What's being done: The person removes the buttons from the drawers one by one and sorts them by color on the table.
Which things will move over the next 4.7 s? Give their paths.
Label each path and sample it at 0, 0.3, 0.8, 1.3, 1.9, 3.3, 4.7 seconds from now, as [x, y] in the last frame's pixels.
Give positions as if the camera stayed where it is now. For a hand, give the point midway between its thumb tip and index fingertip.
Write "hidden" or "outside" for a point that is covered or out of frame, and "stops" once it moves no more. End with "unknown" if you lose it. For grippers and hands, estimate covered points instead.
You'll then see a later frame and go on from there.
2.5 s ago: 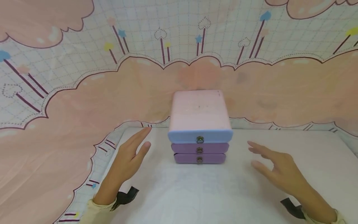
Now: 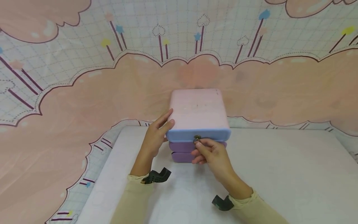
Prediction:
light blue drawer: [199, 135] [198, 135] [198, 136] [198, 139] [198, 145] [198, 153] [198, 154]
right hand: [191, 144] [191, 145] [191, 146] [191, 151] [192, 160] [192, 174] [209, 182]

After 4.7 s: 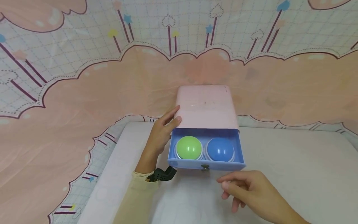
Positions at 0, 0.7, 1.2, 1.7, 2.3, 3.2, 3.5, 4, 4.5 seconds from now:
blue dome button: [220, 150] [220, 150] [220, 150] [222, 149] [221, 148] [223, 146] [227, 145] [239, 140] [255, 137]
right hand: [217, 182] [229, 149] [220, 146] [214, 149] [214, 148] [215, 147] [220, 144] [232, 139] [248, 135]

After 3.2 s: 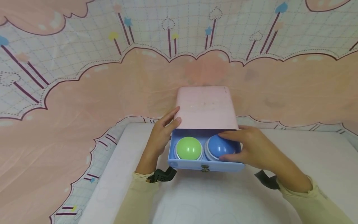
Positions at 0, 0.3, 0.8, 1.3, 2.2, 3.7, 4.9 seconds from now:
blue dome button: [220, 147] [224, 145] [234, 141] [250, 137] [260, 138] [248, 154] [247, 156]
right hand: [215, 148] [219, 145] [231, 140] [247, 136] [257, 136] [241, 154] [241, 156]

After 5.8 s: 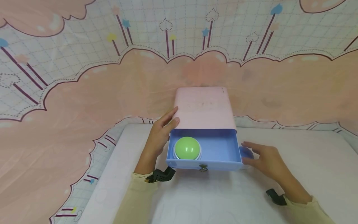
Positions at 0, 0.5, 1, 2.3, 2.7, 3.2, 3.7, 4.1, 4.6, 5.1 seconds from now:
green dome button: [187, 148] [187, 148] [187, 148] [187, 148] [187, 148] [187, 147] [188, 146] [192, 145] [198, 144] [209, 142]
right hand: [238, 152] [241, 144] [233, 139] [179, 144] [177, 146] [178, 144] [179, 145] [184, 142] [189, 142] [200, 139]

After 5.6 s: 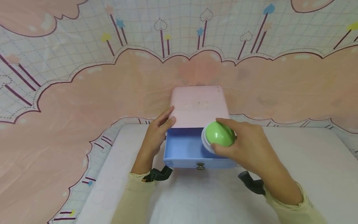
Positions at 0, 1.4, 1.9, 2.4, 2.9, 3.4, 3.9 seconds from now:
green dome button: [218, 136] [255, 141] [255, 150] [254, 161] [250, 171] [249, 176] [247, 177]
right hand: [211, 132] [247, 136] [248, 147] [246, 159] [243, 168] [242, 174] [240, 175]

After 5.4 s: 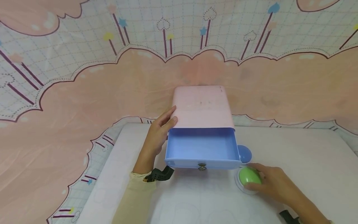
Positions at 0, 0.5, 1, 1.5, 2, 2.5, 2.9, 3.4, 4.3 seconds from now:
light blue drawer: [202, 152] [202, 152] [202, 152] [202, 153] [202, 151] [202, 146] [201, 144] stops
right hand: [242, 175] [242, 163] [240, 158] [233, 164] [234, 161] [231, 152] [230, 146] [229, 141] [207, 157]

